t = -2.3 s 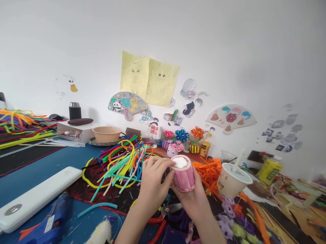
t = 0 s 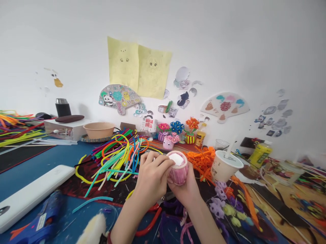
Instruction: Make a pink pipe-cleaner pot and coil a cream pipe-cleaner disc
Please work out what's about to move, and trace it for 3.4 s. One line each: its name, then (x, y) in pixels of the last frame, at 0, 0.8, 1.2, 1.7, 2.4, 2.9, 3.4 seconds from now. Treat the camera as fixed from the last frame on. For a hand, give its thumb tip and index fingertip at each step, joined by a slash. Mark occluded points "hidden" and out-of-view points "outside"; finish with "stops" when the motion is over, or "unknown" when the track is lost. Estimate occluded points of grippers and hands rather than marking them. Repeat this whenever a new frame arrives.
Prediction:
left hand: (170, 166)/(177, 166) (168, 167)/(181, 167) (167, 169)/(179, 171) (167, 171)/(180, 169) (170, 174)/(186, 166) (171, 172)/(188, 167) (168, 171)/(181, 156)
right hand: (181, 158)/(175, 158) (184, 157)/(176, 157) (185, 158)/(177, 159) (185, 160)/(177, 158) (191, 158)/(181, 158) (189, 159)/(181, 160) (185, 158)/(178, 156)

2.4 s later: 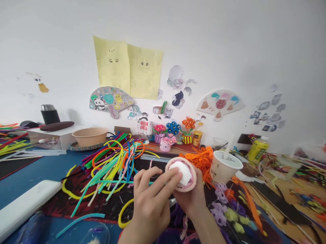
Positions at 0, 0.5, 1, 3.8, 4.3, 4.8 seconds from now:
pink pipe-cleaner pot with white stuffing: (181, 175) (181, 177) (179, 173) (177, 179) stops
left hand: (165, 186)/(182, 176) (166, 184)/(185, 177) (163, 181)/(177, 163) (175, 187)/(173, 162) (173, 185)/(174, 165) (174, 184)/(174, 163)
right hand: (188, 164)/(178, 164) (186, 165)/(178, 166) (183, 163)/(175, 162) (179, 165)/(176, 167) stops

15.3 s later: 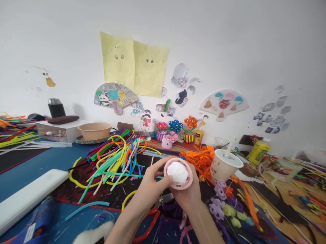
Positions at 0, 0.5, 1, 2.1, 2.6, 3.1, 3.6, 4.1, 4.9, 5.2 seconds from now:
pink pipe-cleaner pot with white stuffing: (178, 174) (179, 173) (176, 172) (175, 172) (164, 171) (162, 174) (163, 176) (163, 179) (167, 179) (169, 181)
left hand: (175, 177)/(177, 157) (177, 178)/(177, 157) (173, 174)/(176, 157) (177, 170)/(176, 158) (172, 169)/(167, 155) (172, 174)/(166, 156) (173, 175)/(168, 159) (174, 177)/(168, 160) (179, 182)/(173, 158) (183, 187)/(175, 159)

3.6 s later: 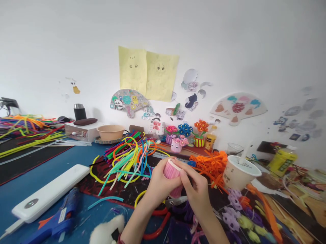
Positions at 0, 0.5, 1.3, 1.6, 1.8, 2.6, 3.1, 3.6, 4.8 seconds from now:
pink pipe-cleaner pot with white stuffing: (174, 177) (174, 179) (178, 179) (180, 182) (184, 187) (188, 188) stops
left hand: (183, 177)/(178, 161) (185, 179)/(178, 162) (190, 183)/(183, 160) (194, 189)/(186, 161) (199, 194)/(190, 163) (202, 193)/(191, 165) stops
right hand: (180, 171)/(173, 162) (180, 171)/(171, 165) (189, 171)/(181, 172) (192, 174)/(184, 176) (197, 177)/(187, 178) (203, 178)/(192, 183) (204, 178)/(192, 183) stops

